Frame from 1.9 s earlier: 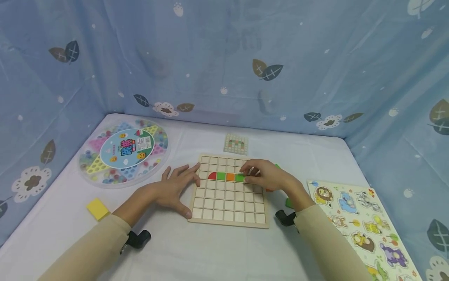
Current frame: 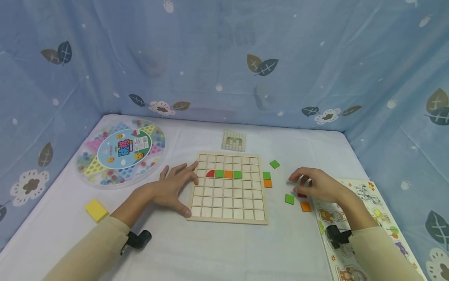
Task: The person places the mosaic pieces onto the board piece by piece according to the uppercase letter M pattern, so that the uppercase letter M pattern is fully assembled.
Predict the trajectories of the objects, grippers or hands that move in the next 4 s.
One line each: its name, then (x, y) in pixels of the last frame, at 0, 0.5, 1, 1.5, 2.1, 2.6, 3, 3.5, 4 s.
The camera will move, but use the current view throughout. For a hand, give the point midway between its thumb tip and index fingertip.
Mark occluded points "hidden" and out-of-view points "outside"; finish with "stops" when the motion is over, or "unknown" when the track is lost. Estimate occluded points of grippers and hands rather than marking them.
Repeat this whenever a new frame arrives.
red quarter-circle mosaic piece: (302, 194) (302, 194) (301, 194) (300, 193) (298, 190) (292, 186) (281, 179) (271, 176) (261, 173)
right hand: (295, 188) (302, 195) (303, 196) (301, 195) (299, 193) (294, 188) (285, 184) (274, 180) (264, 177)

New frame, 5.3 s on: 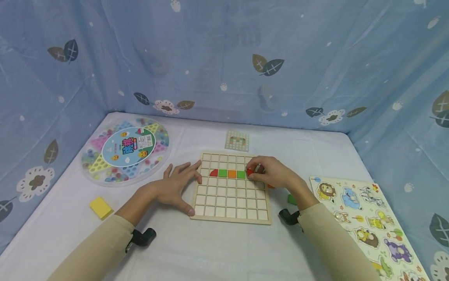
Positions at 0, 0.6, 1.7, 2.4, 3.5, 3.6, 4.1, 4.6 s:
right hand: (250, 174) (249, 176) (253, 174) (270, 180) (291, 198) stops

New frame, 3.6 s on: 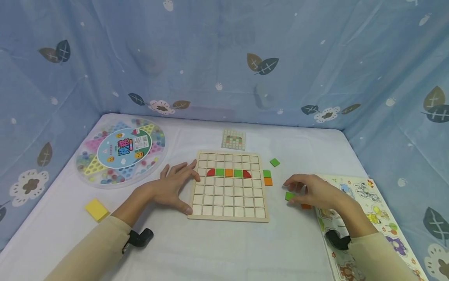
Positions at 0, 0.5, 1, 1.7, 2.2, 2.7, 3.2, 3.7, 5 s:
green square mosaic piece: (289, 196) (290, 197) (290, 196) (280, 188) (268, 182) (259, 178) (242, 175) (232, 174) (211, 179)
right hand: (288, 196) (290, 199) (291, 197) (282, 190) (270, 184) (260, 180) (244, 176) (233, 175) (211, 180)

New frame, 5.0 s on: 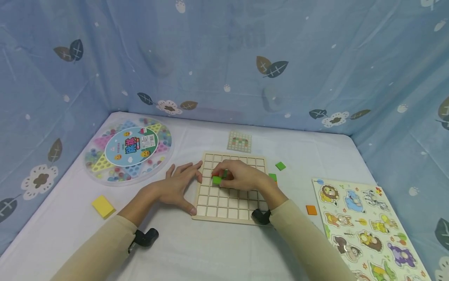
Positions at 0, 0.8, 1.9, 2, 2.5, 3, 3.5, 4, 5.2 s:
right hand: (216, 181) (215, 182) (219, 183) (222, 183) (236, 183) (256, 184) (267, 187) (275, 186) (272, 187)

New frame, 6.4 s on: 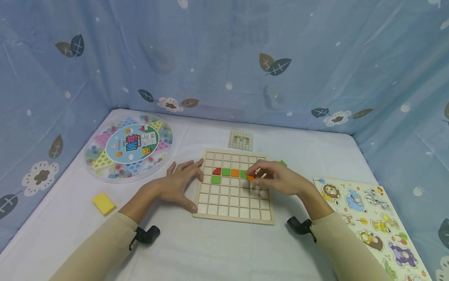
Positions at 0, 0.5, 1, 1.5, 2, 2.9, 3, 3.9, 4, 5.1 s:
orange square mosaic piece: (251, 178) (240, 176) (228, 178) (218, 182) (216, 186) stops
right hand: (252, 180) (241, 179) (228, 181) (217, 184) (213, 188) (213, 188) (213, 188) (222, 189) (226, 188) (266, 177)

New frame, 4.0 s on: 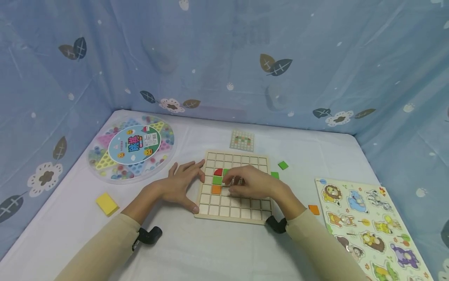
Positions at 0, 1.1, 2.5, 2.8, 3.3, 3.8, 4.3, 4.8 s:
green square mosaic piece: (275, 175) (275, 175) (276, 176) (276, 177) (277, 176) (272, 175) (264, 175) (250, 176)
right hand: (227, 188) (267, 178) (277, 178) (278, 178) (278, 177) (272, 176) (265, 176) (252, 177)

